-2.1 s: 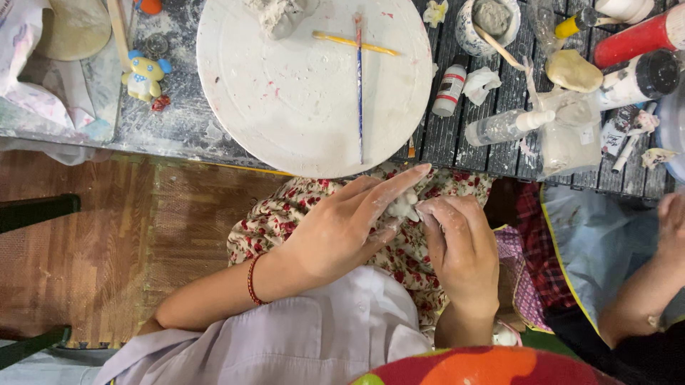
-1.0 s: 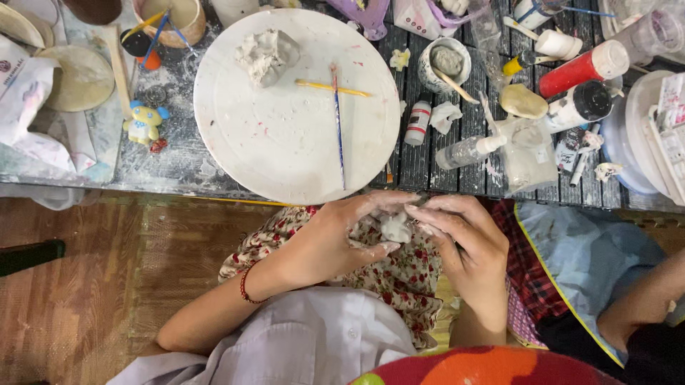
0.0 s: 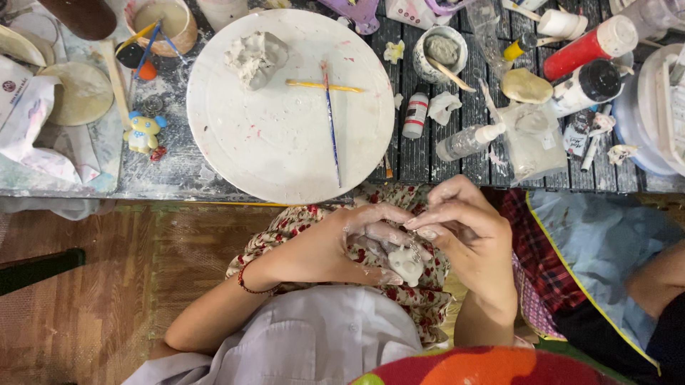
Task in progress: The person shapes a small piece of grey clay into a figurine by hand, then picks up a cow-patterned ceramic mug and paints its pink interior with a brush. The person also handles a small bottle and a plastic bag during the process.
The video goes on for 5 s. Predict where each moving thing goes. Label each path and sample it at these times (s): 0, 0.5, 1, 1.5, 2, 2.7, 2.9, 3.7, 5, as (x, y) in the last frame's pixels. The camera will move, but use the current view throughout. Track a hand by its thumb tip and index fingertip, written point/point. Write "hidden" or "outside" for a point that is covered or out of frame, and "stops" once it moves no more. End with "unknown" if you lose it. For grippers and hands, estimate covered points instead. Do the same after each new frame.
small grey clay figurine with keychain: (406, 263) (405, 275) (405, 266) (403, 258) (402, 252) (400, 253) (401, 254) (398, 254) (391, 259)
left hand: (389, 285)/(415, 224) (384, 297)/(413, 236) (384, 288)/(415, 221) (387, 277)/(404, 207) (385, 267)/(406, 200) (389, 269)/(406, 200) (387, 270)/(405, 202) (384, 271)/(401, 201) (379, 282)/(397, 217)
right hand: (420, 233)/(416, 221) (418, 236)/(417, 229) (453, 248)/(458, 239) (405, 291)/(430, 252) (388, 270)/(419, 244) (390, 269)/(419, 243) (390, 268)/(417, 244) (389, 268)/(419, 244) (387, 280)/(412, 256)

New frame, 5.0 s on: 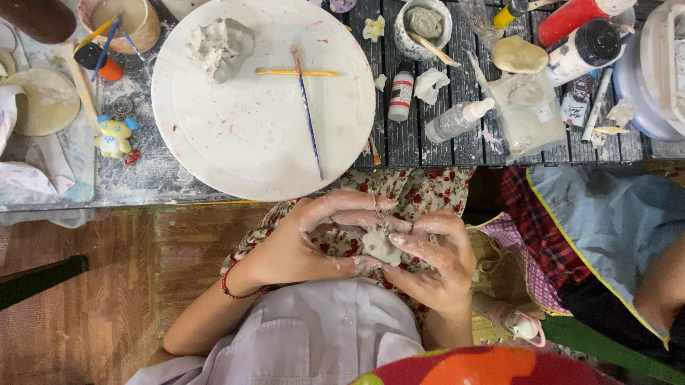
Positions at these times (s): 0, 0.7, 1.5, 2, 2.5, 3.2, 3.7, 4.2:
small grey clay figurine with keychain: (381, 246) (381, 246) (372, 217) (365, 210) (361, 209) (356, 206) (355, 211) (360, 216)
left hand: (368, 270)/(384, 202) (366, 268)/(383, 203) (356, 244)/(386, 182) (353, 238)/(373, 176) (355, 238)/(361, 167) (349, 237)/(355, 179) (350, 240)/(361, 199) (351, 243)/(358, 211)
right hand: (380, 267)/(403, 242) (380, 267)/(402, 241) (396, 196)/(390, 168) (375, 190)/(379, 172) (406, 207)/(405, 191) (426, 201)/(419, 190) (407, 187)/(422, 175) (414, 193)/(417, 174)

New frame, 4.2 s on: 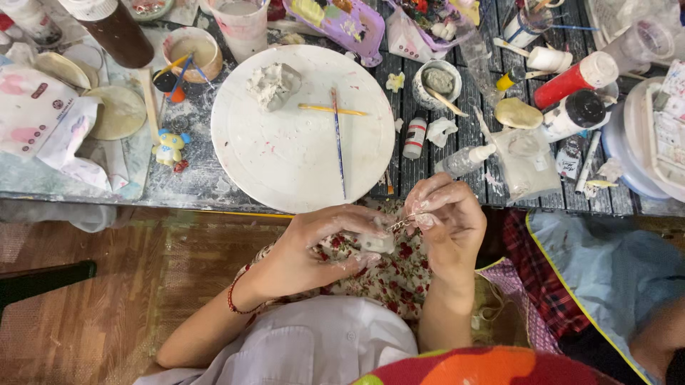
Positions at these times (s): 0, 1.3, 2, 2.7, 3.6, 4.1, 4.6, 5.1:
small grey clay figurine with keychain: (377, 241) (359, 112) outside outside outside outside stops
left hand: (367, 264)/(376, 235) (357, 144)/(368, 67) outside outside outside outside outside outside
right hand: (426, 224)/(429, 208) (392, 88)/(391, 80) (383, 32)/(378, 32) (369, 78)/(364, 71) (369, 26)/(363, 46) outside outside outside

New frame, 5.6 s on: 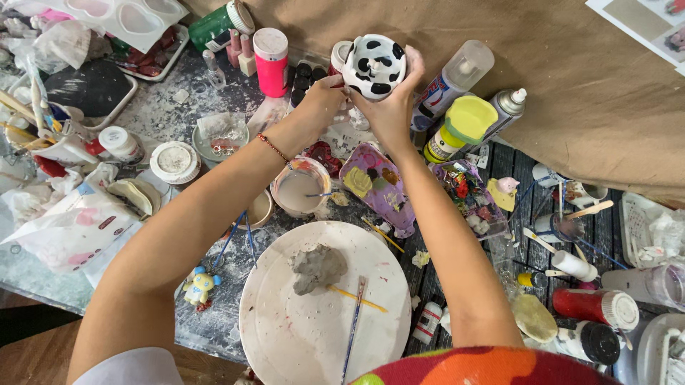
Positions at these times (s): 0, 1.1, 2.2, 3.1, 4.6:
cow-patterned ceramic mug: (375, 67) (451, 112) outside (462, 374) (446, 368)
left hand: (352, 94)/(360, 84) (376, 97)/(407, 105) (420, 315)/(482, 286) (421, 317)/(468, 320) (412, 307)/(450, 323)
right hand: (347, 88)/(408, 47) (436, 160)/(509, 90) outside outside/(490, 369) outside

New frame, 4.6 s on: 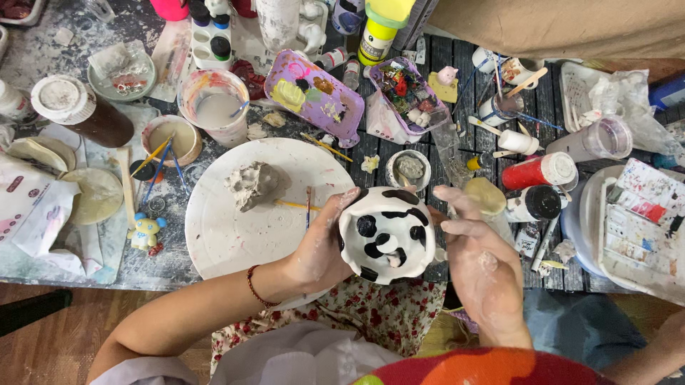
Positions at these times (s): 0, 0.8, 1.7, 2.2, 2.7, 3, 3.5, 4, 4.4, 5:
cow-patterned ceramic mug: (386, 234) (382, 222) (252, 179) (234, 222) (176, 200) (163, 179) (187, 171) (196, 151) (195, 143) (204, 148)
blue-handled paintbrush: (308, 219) (308, 219) (308, 219) (330, 237) (208, 63) (183, 64) (180, 89) (180, 91) (186, 95) (190, 91)
left hand: (351, 193)/(392, 202) (344, 184)/(397, 185) (190, 171)/(241, 140) (179, 219)/(223, 181) (117, 209)/(159, 169) (106, 191)/(143, 153) (134, 178)/(168, 144) (151, 160)/(178, 130) (154, 154)/(179, 123) (161, 157)/(191, 128)
right hand: (485, 258)/(445, 227) (485, 248)/(467, 244) (339, 270)/(319, 254) (350, 236)/(353, 230) (235, 59)/(242, 40) (212, 66)/(219, 57) (213, 93)/(214, 77) (212, 88)/(208, 79) (214, 86)/(210, 80) (223, 84)/(221, 78)

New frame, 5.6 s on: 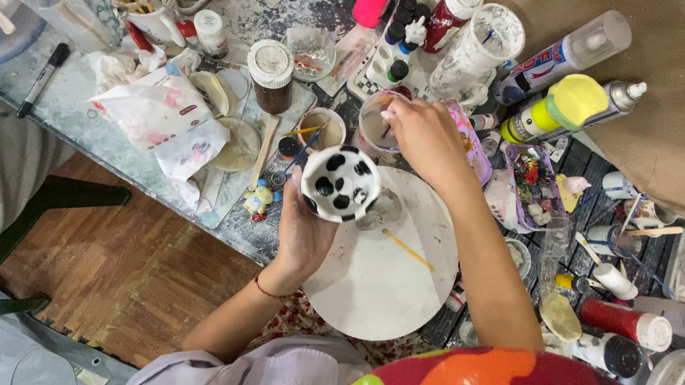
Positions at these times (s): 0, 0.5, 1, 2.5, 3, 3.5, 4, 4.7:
cow-patterned ceramic mug: (340, 184) (379, 263) (389, 278) (377, 273) stops
blue-handled paintbrush: (387, 128) (385, 120) (378, 121) (382, 122) (381, 121) (382, 116) (445, 117) (565, 325)
left hand: (295, 173)/(326, 156) (360, 224)/(387, 229) (386, 257)/(397, 243) (365, 142)/(375, 98) (351, 151)/(367, 107) (349, 154)/(360, 124) (344, 155)/(364, 122) (414, 279)/(446, 253)
right hand: (391, 118)/(392, 113) (389, 105)/(391, 103) (392, 113)/(391, 108) (394, 106)/(390, 102) (388, 100)/(390, 100) (387, 103)/(388, 98) (462, 107)/(463, 109) outside/(579, 352)

